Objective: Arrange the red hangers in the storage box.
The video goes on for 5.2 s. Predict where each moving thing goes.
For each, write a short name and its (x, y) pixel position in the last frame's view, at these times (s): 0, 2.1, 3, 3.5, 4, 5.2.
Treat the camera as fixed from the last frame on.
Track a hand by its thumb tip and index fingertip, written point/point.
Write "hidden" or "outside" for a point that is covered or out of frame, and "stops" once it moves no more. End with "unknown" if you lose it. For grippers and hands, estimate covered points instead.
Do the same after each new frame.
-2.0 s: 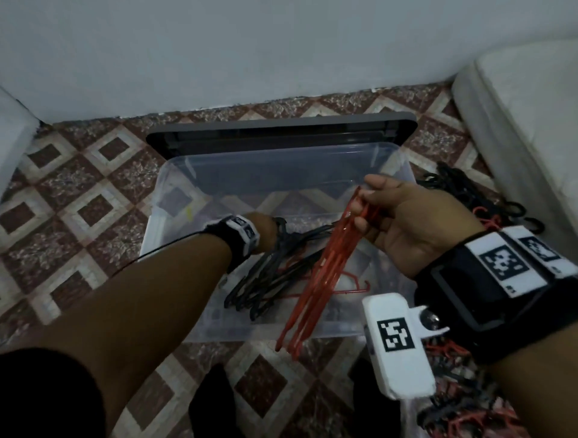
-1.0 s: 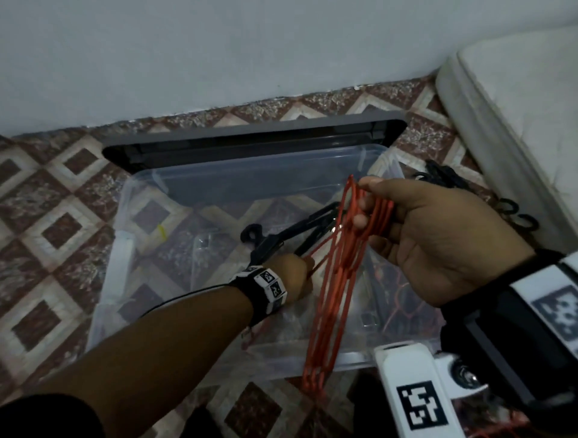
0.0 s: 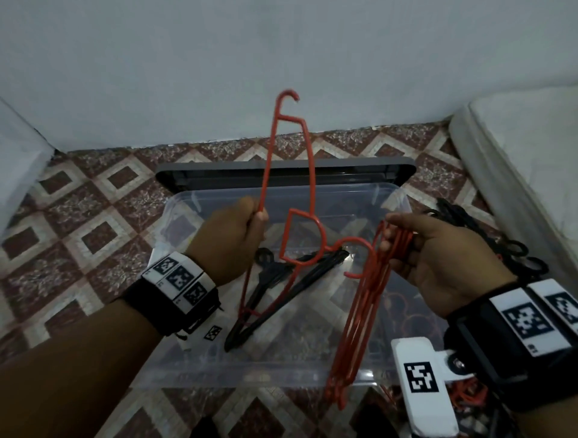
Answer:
bunch of red hangers: (366, 307) (346, 308) (338, 313) stops
small stack of black hangers: (280, 287) (280, 287) (282, 279) (286, 276) (264, 274) (370, 249)
left hand: (261, 211)/(262, 221) (321, 328)/(313, 313) (246, 296)/(241, 289) (261, 298)/(253, 290) (232, 279)/(223, 272) (294, 234)/(283, 192)
right hand: (393, 213)/(382, 215) (394, 200)/(387, 208) (383, 208)/(384, 219) (377, 211)/(377, 221) (384, 209)/(383, 219) (378, 210)/(365, 205)

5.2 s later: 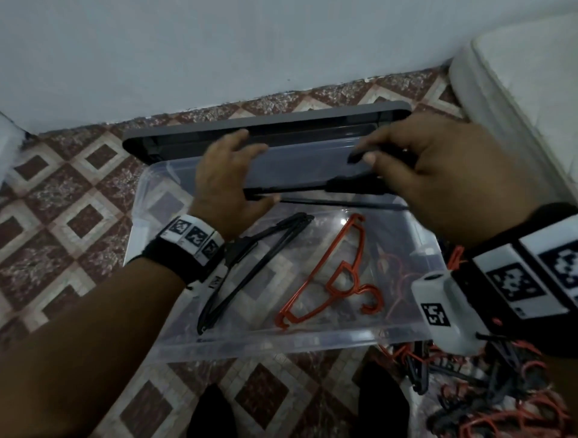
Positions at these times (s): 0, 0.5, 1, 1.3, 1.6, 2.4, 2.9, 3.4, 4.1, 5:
small stack of black hangers: (348, 190) (356, 198) (371, 207) (389, 207) (380, 214) (387, 259) (348, 224) (345, 208) (344, 245) (297, 187)
black hanger: (248, 257) (248, 257) (245, 242) (244, 224) (297, 214) hidden hidden hidden hidden hidden
dark grey hanger: (246, 262) (246, 262) (246, 262) (246, 262) (246, 262) (246, 262) (248, 250) (254, 241) hidden hidden
left hand: (279, 196)/(263, 150) (220, 257)/(214, 253) (220, 255)/(214, 236) (229, 233)/(227, 232) (274, 239)/(281, 220) (283, 151)/(276, 169) (229, 250)/(222, 239) (231, 250)/(231, 237) (301, 232)/(300, 228) (268, 197)/(259, 192)
right hand: (365, 153)/(350, 151) (378, 116)/(365, 117) (393, 137)/(382, 124) (415, 147)/(403, 137) (398, 160)/(388, 140) (402, 178)/(408, 152) (356, 177)/(355, 146) (396, 141)/(382, 118) (362, 215)/(339, 185) (373, 190)/(375, 187)

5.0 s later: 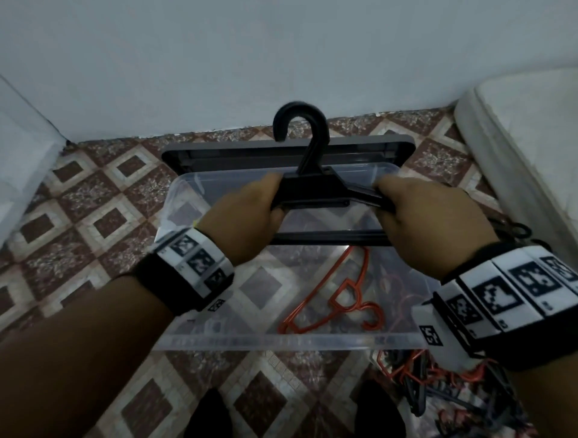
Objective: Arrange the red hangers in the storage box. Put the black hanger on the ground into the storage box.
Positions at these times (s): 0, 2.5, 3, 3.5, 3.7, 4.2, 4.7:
small stack of black hangers: (312, 199) (276, 250) stops
left hand: (287, 205)/(279, 200) (304, 292)/(309, 286) unknown
right hand: (376, 204)/(377, 202) (396, 189)/(400, 185) (396, 189)/(399, 189) unknown

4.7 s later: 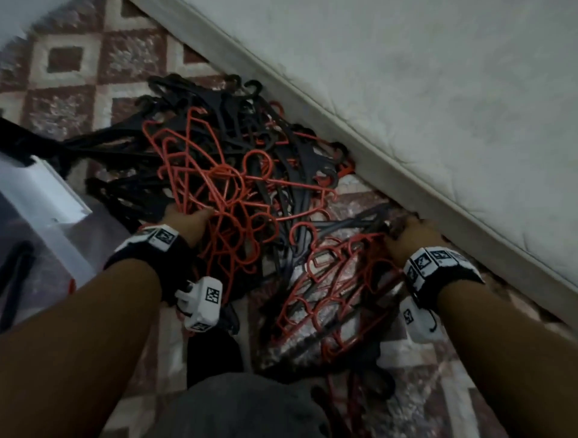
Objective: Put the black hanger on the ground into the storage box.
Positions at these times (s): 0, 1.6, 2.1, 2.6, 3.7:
tangle of red hangers: (208, 185) (325, 187) (289, 195) stops
large bunch of black hangers: (208, 122) (208, 122) (208, 122) (192, 116) (213, 55)
left hand: (217, 205)/(190, 210) (275, 215)/(270, 196) (209, 136)/(199, 138) (203, 146)/(190, 130) (237, 99)/(225, 42)

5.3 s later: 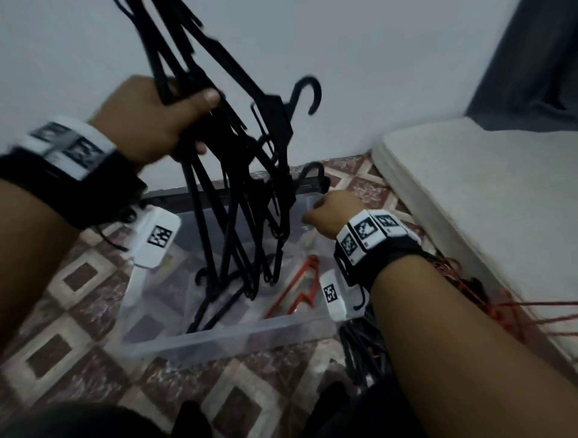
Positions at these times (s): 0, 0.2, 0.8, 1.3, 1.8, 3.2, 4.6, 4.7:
large bunch of black hangers: (235, 154) (192, 212) (248, 259) (265, 275) stops
set of black hangers: hidden hidden hidden (217, 271) (209, 260) (321, 188) (304, 200) (309, 200)
left hand: (219, 84)/(217, 107) (221, 177)/(209, 199) (271, 242)/(258, 244) (240, 227)/(227, 241) (223, 205)/(219, 218) (292, 288)/(288, 276) (256, 265)/(244, 273) (275, 286)/(267, 278)
right hand: (302, 217)/(318, 227) (280, 199)/(286, 210) (271, 178)/(273, 188) (285, 176)/(291, 187) (289, 179)/(296, 191) (338, 150)/(326, 149) (305, 158)/(293, 163) (312, 156)/(301, 159)

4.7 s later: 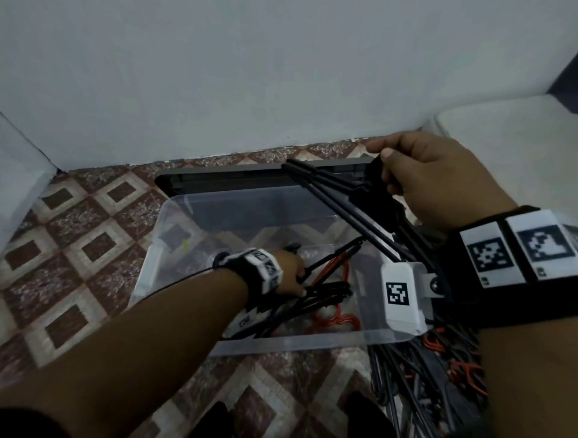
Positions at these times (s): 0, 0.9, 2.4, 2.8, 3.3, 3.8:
set of black hangers: (372, 208) (399, 207) (359, 232) (395, 237) (384, 221) (358, 215)
black hanger: hidden hidden hidden (292, 285) (232, 227) (294, 210)
left hand: (306, 296)/(296, 283) (249, 207)/(246, 212) (324, 300)/(305, 294) (299, 275)/(295, 273) (157, 156)/(174, 161) (197, 147)/(219, 152)
right hand: (386, 147)/(367, 149) (420, 144)/(397, 145) (366, 170)/(369, 170) (386, 170)/(390, 179) (397, 159)/(382, 169) (358, 152)/(354, 145)

